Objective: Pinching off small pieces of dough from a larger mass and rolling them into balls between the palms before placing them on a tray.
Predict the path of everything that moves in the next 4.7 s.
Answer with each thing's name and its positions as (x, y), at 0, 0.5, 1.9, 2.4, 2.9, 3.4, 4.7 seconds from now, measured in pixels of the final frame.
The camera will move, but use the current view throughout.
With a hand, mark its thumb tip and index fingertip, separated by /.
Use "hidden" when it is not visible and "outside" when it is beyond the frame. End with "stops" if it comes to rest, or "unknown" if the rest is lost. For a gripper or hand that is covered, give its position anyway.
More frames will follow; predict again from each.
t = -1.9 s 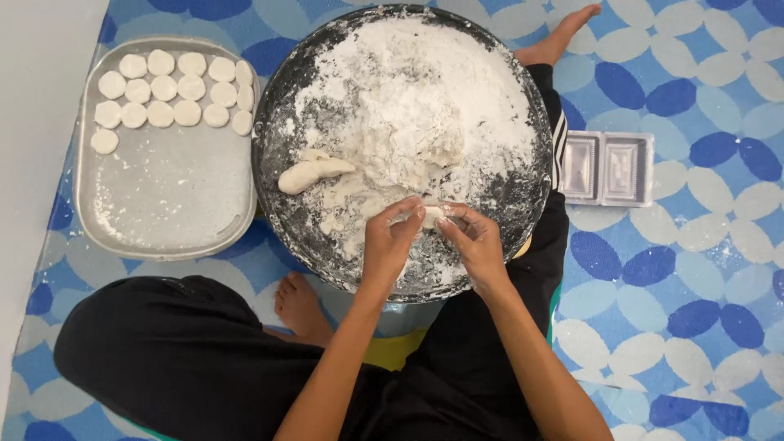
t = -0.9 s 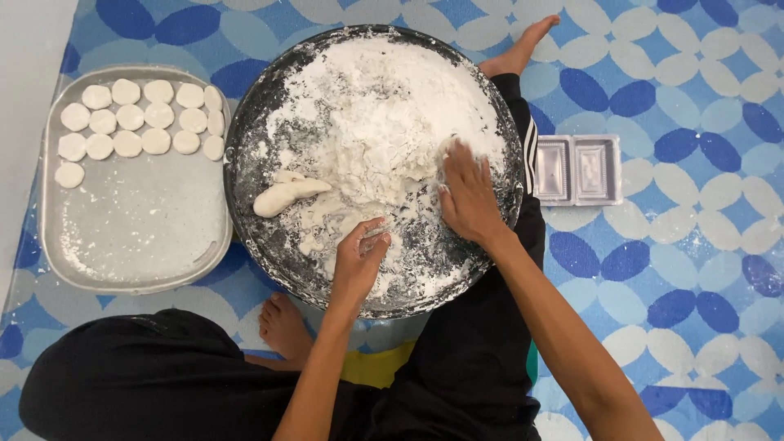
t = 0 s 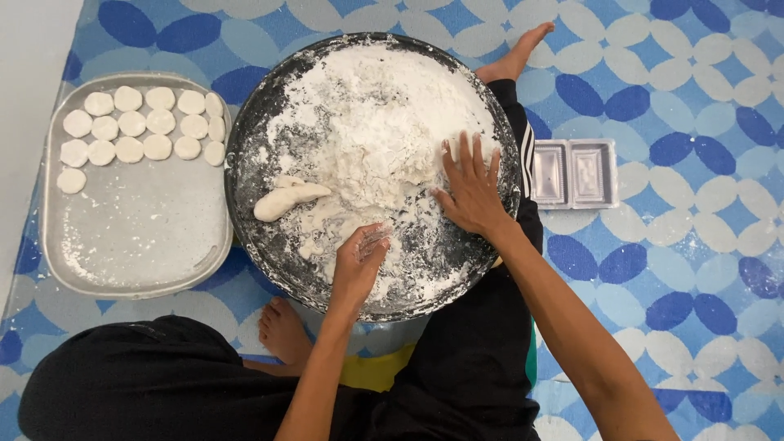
right hand: (433, 188)/(444, 150) (427, 192)/(446, 144) (428, 187)/(452, 134) (440, 167)/(467, 127) (454, 171)/(460, 148) (472, 169)/(472, 145) (453, 169)/(469, 140)

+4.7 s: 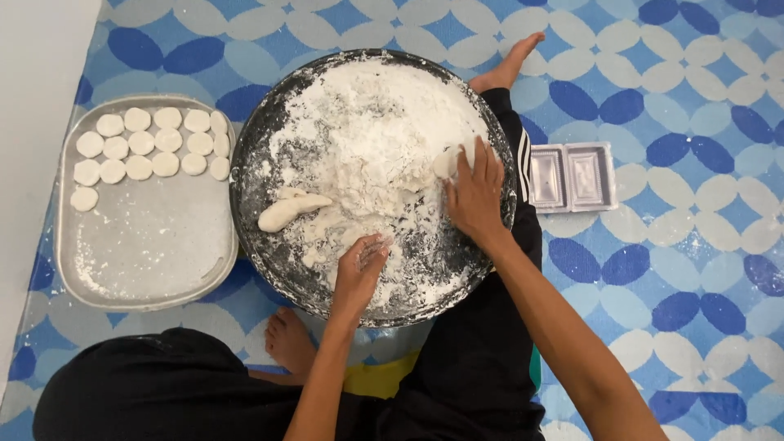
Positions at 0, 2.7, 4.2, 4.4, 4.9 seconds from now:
flattened white dough disc: (447, 164) (464, 159) (453, 156) (467, 156) (464, 172)
left hand: (386, 249)/(384, 235) outside (347, 285)/(340, 262) (349, 286)/(341, 261) (329, 286)/(338, 266)
right hand: (443, 178)/(458, 149) (470, 165)/(473, 154) (442, 183)/(441, 161) (463, 177)/(473, 151) (464, 180)/(476, 159)

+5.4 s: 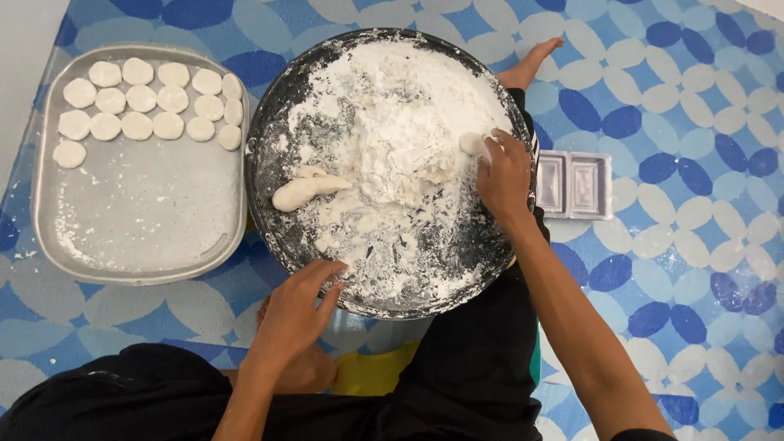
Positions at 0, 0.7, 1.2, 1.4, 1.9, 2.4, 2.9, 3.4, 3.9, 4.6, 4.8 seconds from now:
flattened white dough disc: (473, 145) (466, 141) (462, 157) (471, 178) (463, 181) (457, 136) (448, 134) (456, 132) (467, 154) (482, 131) (461, 122)
right hand: (483, 157)/(486, 141) (460, 155)/(464, 133) (464, 180)/(457, 152) (466, 189)/(472, 161) (466, 193)/(475, 168) (481, 155)/(479, 133) (455, 150)/(448, 131) (461, 143)/(458, 126) (462, 174)/(466, 151) (478, 137)/(481, 126) (479, 139)/(477, 118)

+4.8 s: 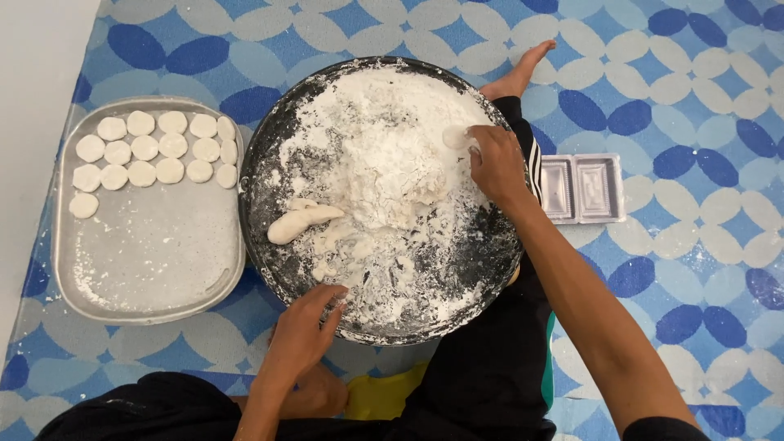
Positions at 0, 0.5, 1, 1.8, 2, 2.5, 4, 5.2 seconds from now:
flattened white dough disc: (457, 137) (465, 172) (417, 228) (283, 225) (207, 206) (126, 219) (66, 201) (76, 200)
left hand: (340, 310)/(344, 292) (341, 311)/(345, 295) (351, 287)/(353, 270) (276, 232)/(279, 230) (183, 204)/(203, 217) (116, 227)/(122, 232) (85, 208)/(72, 200) (290, 232)/(256, 184)
right hand: (477, 152)/(472, 132) (461, 181)/(460, 169) (423, 232)/(426, 217) (294, 238)/(300, 234) (206, 204)/(216, 203) (141, 218)/(138, 208) (169, 235)/(165, 222) (304, 217)/(285, 194)

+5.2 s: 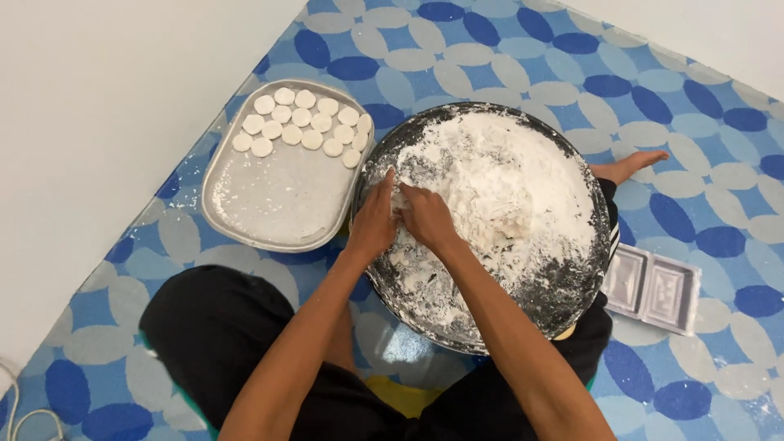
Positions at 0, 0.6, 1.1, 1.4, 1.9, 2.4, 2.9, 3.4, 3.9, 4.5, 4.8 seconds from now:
small dough ball: hidden hidden hidden hidden (477, 254) (492, 256) (499, 252) (489, 251) (479, 249) (458, 245) (475, 249)
left hand: (395, 216)/(391, 167) (401, 215)/(404, 196) (399, 216)/(408, 196) (401, 218)/(406, 202) (401, 223)/(414, 194) (408, 215)/(419, 189) (493, 266)/(487, 236) (486, 263)/(477, 214) (480, 254)/(477, 245) (467, 253)/(459, 233) (478, 254)/(460, 221)
right hand: (408, 210)/(401, 187) (421, 202)/(411, 193) (414, 216)/(413, 202) (421, 224)/(419, 217) (476, 250)/(466, 243) (514, 234)/(500, 262) (505, 222)/(503, 208) (548, 228)/(507, 210) (544, 242)/(512, 212) (455, 260)/(456, 247) (468, 256)/(474, 245)

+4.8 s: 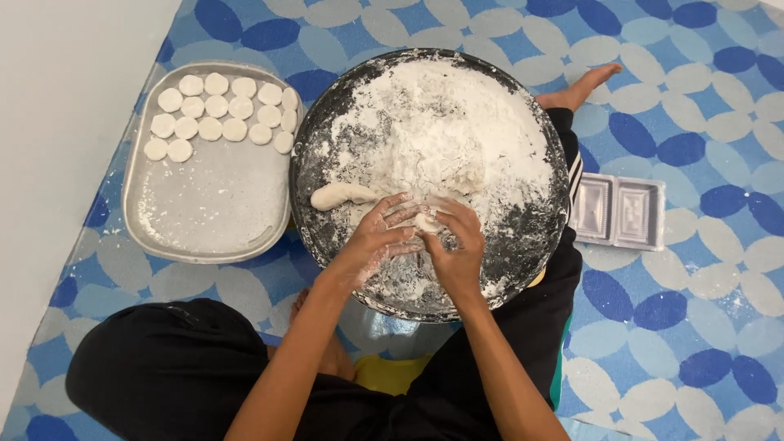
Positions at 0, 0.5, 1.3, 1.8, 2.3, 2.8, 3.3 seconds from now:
small dough ball: (426, 222) (412, 214) (435, 233) (443, 268) (436, 268) (444, 271) hidden
left hand: (425, 231)/(406, 194) (423, 217)/(417, 198) (405, 206)/(428, 174) (413, 225)/(431, 207) (405, 223)/(421, 190) (410, 252)/(431, 198) (434, 237)/(426, 191)
right hand: (423, 228)/(427, 216) (409, 252)/(449, 197) (450, 325)/(445, 235) (448, 244)/(427, 178) (464, 268)/(447, 175) (448, 284)/(448, 189) (476, 305)/(489, 224)

